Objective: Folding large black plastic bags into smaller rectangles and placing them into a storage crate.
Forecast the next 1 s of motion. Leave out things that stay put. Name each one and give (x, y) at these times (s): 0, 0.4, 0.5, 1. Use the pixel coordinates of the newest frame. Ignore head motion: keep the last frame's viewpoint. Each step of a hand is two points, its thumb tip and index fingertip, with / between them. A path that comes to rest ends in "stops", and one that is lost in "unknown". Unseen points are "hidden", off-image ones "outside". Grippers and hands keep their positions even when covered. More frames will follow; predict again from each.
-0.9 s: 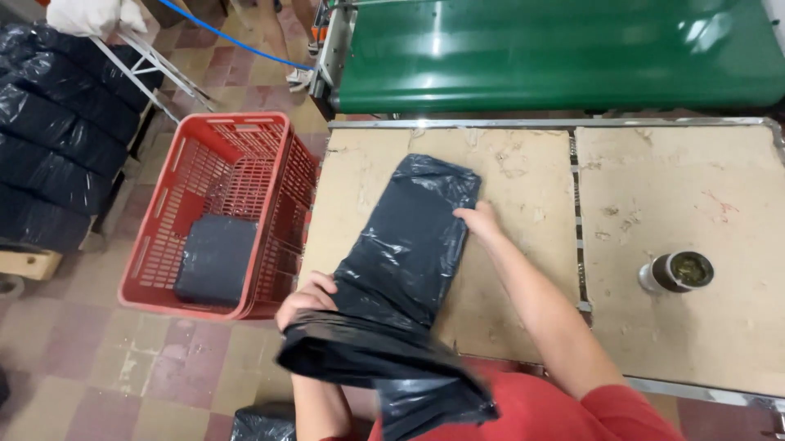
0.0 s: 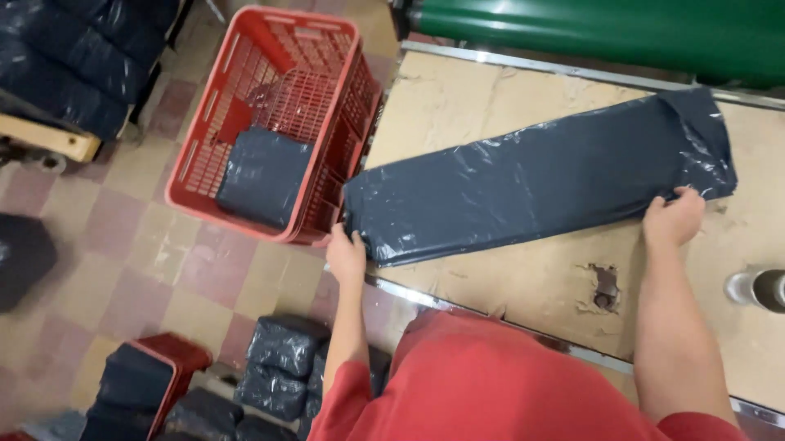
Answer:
black plastic bag: (534, 181) (534, 189) (531, 199) (564, 213)
left hand: (359, 233)/(345, 220) (401, 273)/(403, 270) (423, 299)/(419, 293) (486, 210)/(486, 218)
right hand: (662, 199)/(679, 188) (480, 271)/(476, 230) (476, 277)/(473, 246) (578, 259)/(558, 259)

